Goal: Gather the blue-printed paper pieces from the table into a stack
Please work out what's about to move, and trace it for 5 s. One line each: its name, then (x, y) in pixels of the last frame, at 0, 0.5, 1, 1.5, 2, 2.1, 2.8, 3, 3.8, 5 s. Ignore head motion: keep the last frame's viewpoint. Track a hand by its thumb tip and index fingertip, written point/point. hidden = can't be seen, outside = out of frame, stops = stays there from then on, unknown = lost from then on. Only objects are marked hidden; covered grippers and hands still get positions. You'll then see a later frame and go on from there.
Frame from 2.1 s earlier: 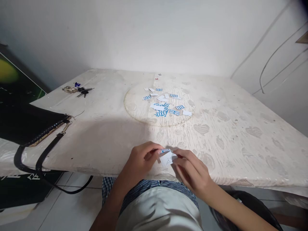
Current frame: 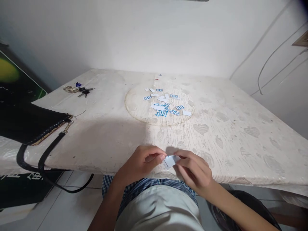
stack of blue-printed paper pieces: (170, 161) (165, 149) (170, 154) (171, 156) (171, 155) (171, 155) (171, 155) (171, 154) (172, 153) (169, 154)
left hand: (165, 156)/(168, 161) (158, 147)/(161, 148) (166, 158)/(163, 162) (162, 157)/(162, 155) (162, 157)/(164, 154) (163, 157)/(165, 152) (163, 154)/(168, 153) (163, 154)/(168, 153) (165, 152)/(164, 159) (162, 155)/(165, 158)
right hand: (180, 164)/(176, 165) (176, 159)/(171, 158) (180, 159)/(170, 150) (176, 159)/(170, 152) (176, 158)/(171, 152) (176, 157)/(171, 152) (176, 157)/(170, 152) (176, 157)/(170, 151) (175, 155)/(171, 146) (154, 110)/(159, 110)

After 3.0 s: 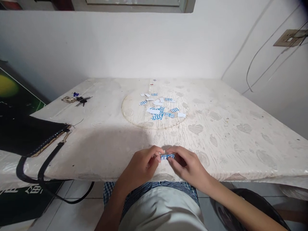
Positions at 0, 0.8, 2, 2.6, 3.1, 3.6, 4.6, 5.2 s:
blue-printed paper piece: (153, 110) (153, 110) (148, 110) (148, 111) (150, 104) (158, 110) hidden (150, 111)
left hand: (159, 157)/(164, 156) (161, 155)/(161, 162) (158, 158)/(162, 161) (159, 158)/(162, 162) (160, 158)/(162, 161) (160, 159)/(162, 161) (160, 157)/(161, 161) (158, 158)/(160, 163)
right hand: (172, 159)/(166, 154) (171, 157)/(166, 149) (150, 114)/(155, 114) (150, 114)/(150, 111) (155, 104)/(153, 106) (164, 108)/(161, 111) (167, 136)/(163, 130) (152, 113)/(151, 112)

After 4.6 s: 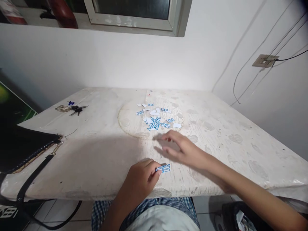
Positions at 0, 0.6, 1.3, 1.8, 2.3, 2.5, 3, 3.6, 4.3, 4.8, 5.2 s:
blue-printed paper piece: hidden (146, 121) (166, 165) hidden hidden hidden hidden hidden hidden hidden hidden
blue-printed paper piece: (170, 121) (170, 121) (170, 121) (170, 121) (170, 121) (170, 121) (170, 121) (170, 121) (169, 120) (169, 131) hidden
left hand: (157, 170)/(159, 175) (155, 171)/(157, 176) (155, 172)/(160, 172) (158, 172)/(162, 172) (156, 169)/(161, 169) (157, 168)/(162, 169) (156, 168)/(161, 167) (159, 168)/(158, 170) (158, 169)/(161, 170) (159, 170)/(162, 166) (161, 170)/(162, 168)
right hand: (164, 148)/(160, 142) (149, 123)/(148, 122) (172, 157)/(171, 161) (169, 170)/(169, 165) unknown

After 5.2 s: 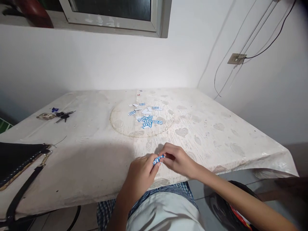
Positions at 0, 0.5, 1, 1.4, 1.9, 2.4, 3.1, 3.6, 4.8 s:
blue-printed paper piece: (158, 122) (157, 121) (159, 124) (164, 141) hidden hidden hidden hidden hidden
blue-printed paper piece: hidden hidden hidden (160, 146) (161, 143) (160, 144) (161, 146) (163, 151) (168, 164)
right hand: (162, 159)/(160, 159) (160, 123)/(157, 119) (161, 123)/(159, 125) (167, 141)/(165, 142) (163, 161)/(163, 152) (167, 147)/(157, 139) (165, 149)/(158, 144) (172, 154)/(161, 149) (173, 164)/(166, 158)

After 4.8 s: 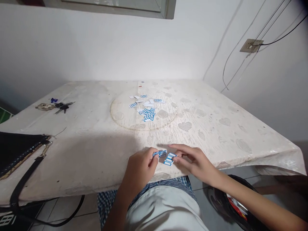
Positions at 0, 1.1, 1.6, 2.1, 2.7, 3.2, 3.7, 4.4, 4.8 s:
blue-printed paper piece: (157, 100) (157, 100) (157, 100) (156, 100) (154, 103) (166, 154) hidden hidden hidden
white-backed paper piece: hidden hidden hidden hidden (157, 109) (174, 162) (174, 160) (168, 156) hidden
left hand: (156, 156)/(158, 156) (156, 156)/(160, 154) (156, 157)/(160, 156) (155, 157)/(159, 157) (155, 157)/(159, 157) (160, 161)/(160, 152) (158, 155)/(159, 153) (160, 162)/(160, 155) (158, 162)/(161, 154)
right hand: (175, 159)/(168, 152) (166, 157)/(164, 145) (167, 136)/(164, 123) (156, 101)/(157, 100) (157, 108)/(155, 109) (168, 156)/(173, 161) (173, 159)/(170, 160) (167, 152)/(162, 152) (172, 163)/(165, 163)

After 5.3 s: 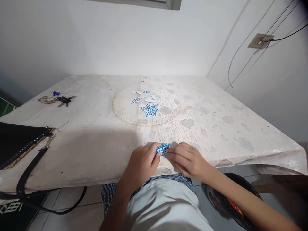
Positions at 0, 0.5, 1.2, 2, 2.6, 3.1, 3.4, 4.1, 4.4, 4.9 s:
small bunch of blue-printed paper pieces: hidden hidden hidden (148, 107) (148, 107) (148, 107) (148, 107) (143, 108) (146, 104) (174, 120)
left hand: (157, 153)/(162, 148) (160, 157)/(162, 148) (160, 158)/(162, 152) (156, 150)/(162, 152) (156, 152)/(162, 153) (159, 151)/(161, 155) (160, 153)/(160, 158) (159, 153)/(159, 159) (158, 153)/(158, 159) (159, 152)/(161, 155)
right hand: (174, 158)/(165, 158) (173, 154)/(161, 156) (173, 155)/(163, 143) (171, 155)/(159, 149) (169, 155)/(159, 149) (169, 155)/(159, 151) (168, 156)/(161, 152) (148, 112)/(145, 109) (149, 107)/(150, 108) (173, 125)/(174, 125)

